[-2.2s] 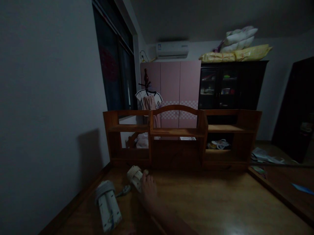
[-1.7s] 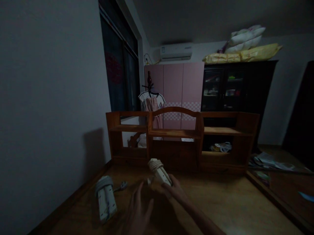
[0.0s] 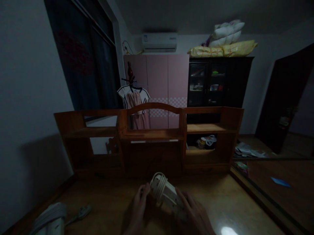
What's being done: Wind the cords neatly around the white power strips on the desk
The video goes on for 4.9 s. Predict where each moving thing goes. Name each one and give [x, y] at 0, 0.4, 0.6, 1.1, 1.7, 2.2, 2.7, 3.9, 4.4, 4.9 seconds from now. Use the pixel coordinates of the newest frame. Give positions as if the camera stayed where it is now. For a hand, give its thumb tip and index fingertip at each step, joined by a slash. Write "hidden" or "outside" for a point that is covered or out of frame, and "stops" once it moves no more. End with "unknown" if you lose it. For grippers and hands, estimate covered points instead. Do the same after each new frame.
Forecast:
white power strip with cord: [168, 194] [170, 196] [172, 196] [172, 196] [168, 199] [171, 196] [171, 197] [176, 197] [178, 194] [181, 193]
left hand: [147, 186]/[149, 188] [151, 193]/[153, 190] [157, 196]/[157, 196] [163, 206]/[164, 198] [166, 213]/[164, 200] [161, 201]/[163, 205] [160, 199]/[156, 208] [162, 198]/[160, 202] [163, 202]/[162, 202] [166, 209]/[164, 214]
right hand: [182, 215]/[177, 190] [184, 214]/[180, 190] [185, 213]/[182, 190] [186, 214]/[182, 191] [182, 215]/[178, 195] [182, 213]/[179, 189] [182, 211]/[179, 189] [185, 209]/[182, 188] [185, 208]/[184, 188] [186, 201]/[187, 192]

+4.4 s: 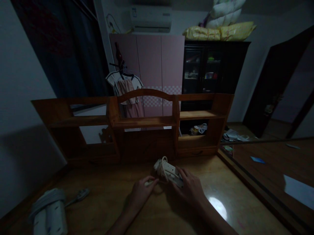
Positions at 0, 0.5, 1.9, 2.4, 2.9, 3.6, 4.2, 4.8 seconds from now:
white power strip with cord: [170, 172] [172, 171] [176, 167] [176, 165] [174, 167] [168, 172] [171, 168] [166, 173]
left hand: [157, 180]/[156, 180] [159, 185]/[158, 189] unknown
right hand: [176, 183]/[176, 168] [177, 177]/[178, 170] [185, 165]/[176, 170] [186, 164]/[176, 167] [184, 167]/[174, 169] [177, 177]/[175, 169] [184, 167]/[177, 171] [179, 175]/[172, 173]

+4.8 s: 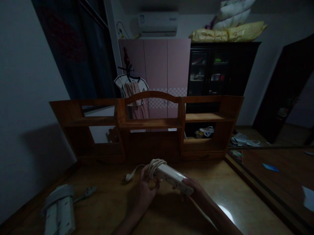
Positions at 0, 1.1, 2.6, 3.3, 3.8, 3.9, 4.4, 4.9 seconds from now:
white power strip with cord: [171, 176] [187, 171] [175, 170] [183, 165] [180, 168] [181, 169] [171, 176] [171, 177]
left hand: [157, 179]/[155, 168] [152, 175]/[155, 176] [166, 191]/[165, 180] [149, 175]/[142, 165] [155, 193]/[164, 193] [157, 191]/[163, 189] [158, 183]/[147, 172] [150, 178]/[148, 171]
right hand: [185, 179]/[177, 177] [202, 166]/[199, 170] [192, 175]/[188, 165] [199, 167]/[196, 167] [198, 168]/[195, 171] [198, 168]/[195, 169] [191, 182]/[184, 170] [191, 180]/[187, 168]

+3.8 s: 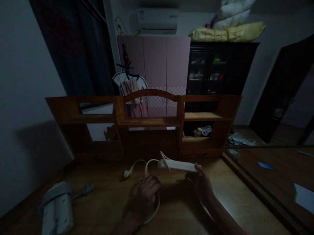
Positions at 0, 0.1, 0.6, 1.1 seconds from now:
white power strip with cord: [178, 166] [179, 166] [170, 173] [170, 174]
left hand: [153, 190]/[162, 190] [155, 188]/[161, 186] [157, 180]/[146, 169] [149, 176]/[146, 169]
right hand: [195, 166]/[193, 168] [196, 165]/[193, 166] [189, 178]/[183, 167] [189, 176]/[186, 165]

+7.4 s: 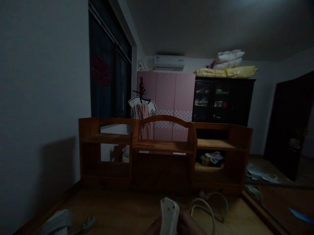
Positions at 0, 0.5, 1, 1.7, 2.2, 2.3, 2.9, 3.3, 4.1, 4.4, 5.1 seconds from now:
white power strip with cord: [169, 221] [145, 221] [164, 221] [171, 231] [141, 212] [140, 213] [143, 211] [132, 205] [147, 207] [156, 209] [172, 232]
right hand: [171, 225]/[165, 218] [177, 218]/[177, 222] [175, 221]/[175, 214] [169, 204]/[167, 207] [162, 199]/[162, 203] [165, 202]/[166, 205] [178, 203]/[177, 206] [173, 198]/[171, 198] [171, 224]/[177, 233] unknown

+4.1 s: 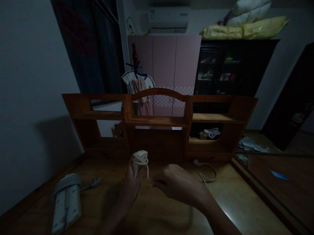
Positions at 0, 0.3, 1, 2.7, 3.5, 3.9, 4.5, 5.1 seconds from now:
white power strip with cord: [138, 171] [148, 172] [160, 188] [163, 189] [147, 178] [138, 172] [133, 179] [154, 171]
left hand: [143, 166]/[135, 156] [152, 178]/[145, 164] [160, 199]/[158, 183] [155, 194]/[161, 178] unknown

